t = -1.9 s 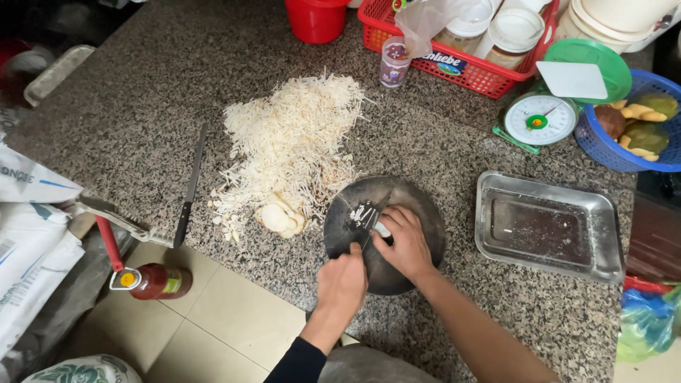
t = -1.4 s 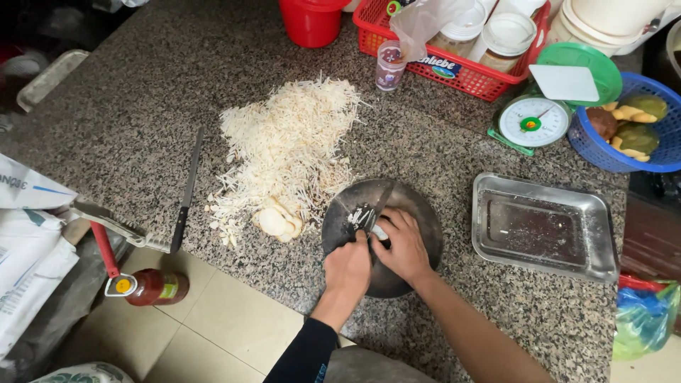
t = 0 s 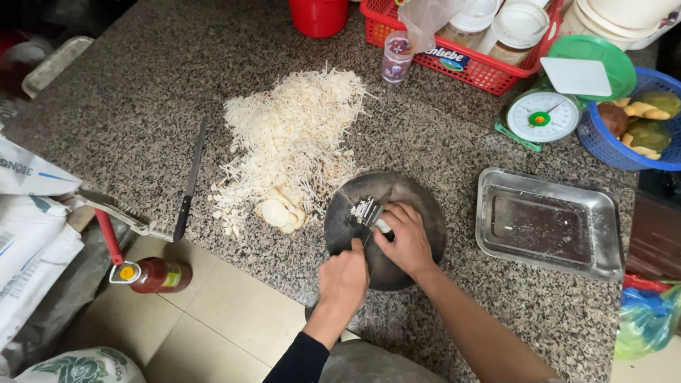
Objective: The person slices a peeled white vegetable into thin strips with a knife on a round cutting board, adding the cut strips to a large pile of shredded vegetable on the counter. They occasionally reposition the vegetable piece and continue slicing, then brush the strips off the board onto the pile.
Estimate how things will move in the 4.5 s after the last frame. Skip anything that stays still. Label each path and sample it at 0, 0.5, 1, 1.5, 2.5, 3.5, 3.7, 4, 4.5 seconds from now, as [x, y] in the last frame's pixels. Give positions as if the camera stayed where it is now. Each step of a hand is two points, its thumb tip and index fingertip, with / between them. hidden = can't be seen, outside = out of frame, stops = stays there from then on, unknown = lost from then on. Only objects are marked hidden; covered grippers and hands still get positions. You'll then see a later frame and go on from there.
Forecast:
cleaver with broad steel blade: [372, 216] [378, 208] [371, 214] [379, 208] [380, 210] [376, 219] [377, 219] [384, 208] [377, 220]
left hand: [357, 262]/[355, 251] [361, 252]/[360, 240] [358, 260]/[355, 246] [363, 252]/[361, 241] [365, 252]/[363, 240] [363, 265]/[359, 252] [363, 265]/[360, 251] [371, 250]/[367, 238] [363, 264]/[359, 252]

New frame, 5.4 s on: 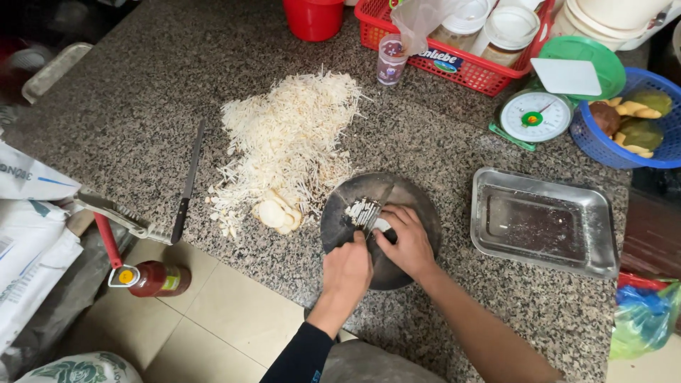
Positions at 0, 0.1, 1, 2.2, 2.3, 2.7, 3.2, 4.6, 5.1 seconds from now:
left hand: [363, 251]/[358, 243] [362, 255]/[357, 246] [361, 256]/[358, 249] [362, 261]/[358, 251] [361, 264]/[357, 250] [368, 253]/[366, 239] [363, 260]/[357, 251] [364, 271]/[359, 253] [365, 256]/[362, 244]

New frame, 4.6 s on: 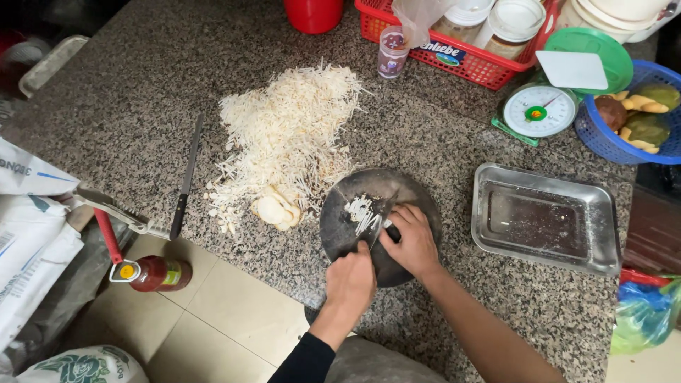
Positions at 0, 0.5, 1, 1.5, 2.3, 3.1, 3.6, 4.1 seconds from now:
left hand: [365, 269]/[360, 251] [365, 254]/[362, 241] [363, 264]/[361, 252] [366, 257]/[363, 243] [373, 254]/[370, 244] [367, 267]/[363, 251] [368, 257]/[363, 246] [369, 265]/[364, 251]

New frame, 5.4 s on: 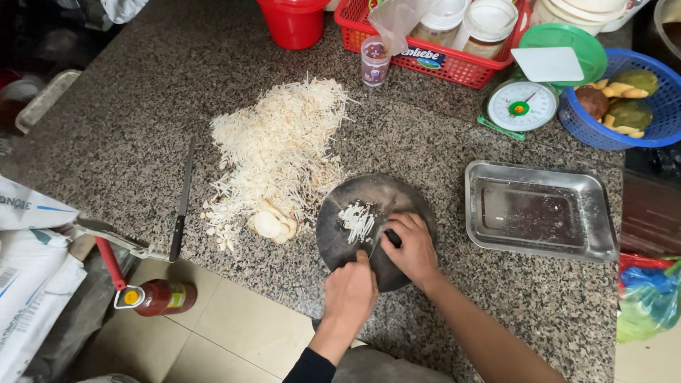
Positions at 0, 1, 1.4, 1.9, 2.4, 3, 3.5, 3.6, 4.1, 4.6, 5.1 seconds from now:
left hand: [368, 270]/[361, 265] [367, 266]/[360, 262] [371, 271]/[364, 264] [371, 271]/[363, 263] [371, 272]/[364, 266] [369, 270]/[362, 263] [372, 275]/[364, 265] [372, 274]/[363, 265] [376, 266]/[367, 251] [373, 271]/[364, 259] [374, 272]/[365, 259]

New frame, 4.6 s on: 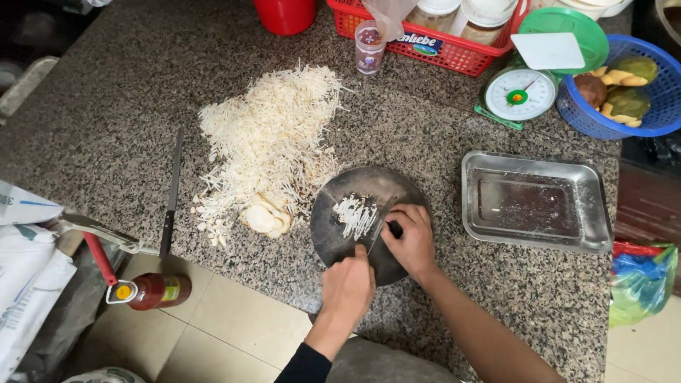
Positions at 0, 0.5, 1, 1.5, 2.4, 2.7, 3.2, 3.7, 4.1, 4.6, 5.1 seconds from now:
cleaver with broad steel blade: [378, 224] [377, 223] [381, 216] [381, 231] [340, 205] [283, 176] [200, 215] [195, 230] [258, 220] [328, 220] [341, 219]
stack of white vegetable slices: [261, 218] [261, 218] [261, 218] [261, 218] [261, 218] [255, 217] [245, 214] [247, 214] [325, 197] [363, 220] [365, 215]
left hand: [367, 265]/[357, 253] [367, 266]/[358, 253] [371, 259]/[361, 246] [365, 266]/[361, 262] [331, 229]/[326, 229] [272, 205]/[272, 204] [199, 247]/[202, 250] [196, 262]/[201, 263] [255, 254]/[257, 249] [323, 257]/[317, 256] [334, 256]/[327, 251]
right hand: [384, 225]/[389, 219] [384, 228]/[389, 218] [384, 227]/[389, 219] [412, 208]/[413, 195] [403, 208]/[405, 200] [375, 200]/[381, 191] [241, 221]/[241, 198] [246, 222]/[243, 209] [320, 200]/[316, 194] [358, 233]/[358, 212] [364, 224]/[362, 210]

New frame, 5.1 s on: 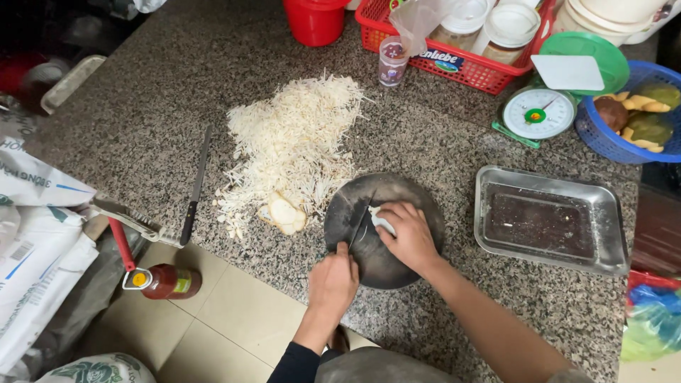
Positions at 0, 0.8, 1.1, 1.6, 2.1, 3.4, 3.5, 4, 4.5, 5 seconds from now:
cleaver with broad steel blade: [359, 222] [376, 215] [381, 205] [376, 217] [375, 217] [383, 210] [381, 213] [380, 219] [376, 217] [382, 216]
left hand: [350, 257]/[343, 253] [359, 253]/[358, 249] [364, 243]/[363, 238] [358, 255]/[357, 248] [358, 254]/[357, 247] [365, 249]/[364, 240] [363, 249]/[363, 240] [363, 262]/[361, 253] [363, 254]/[362, 249] [369, 260]/[366, 248]

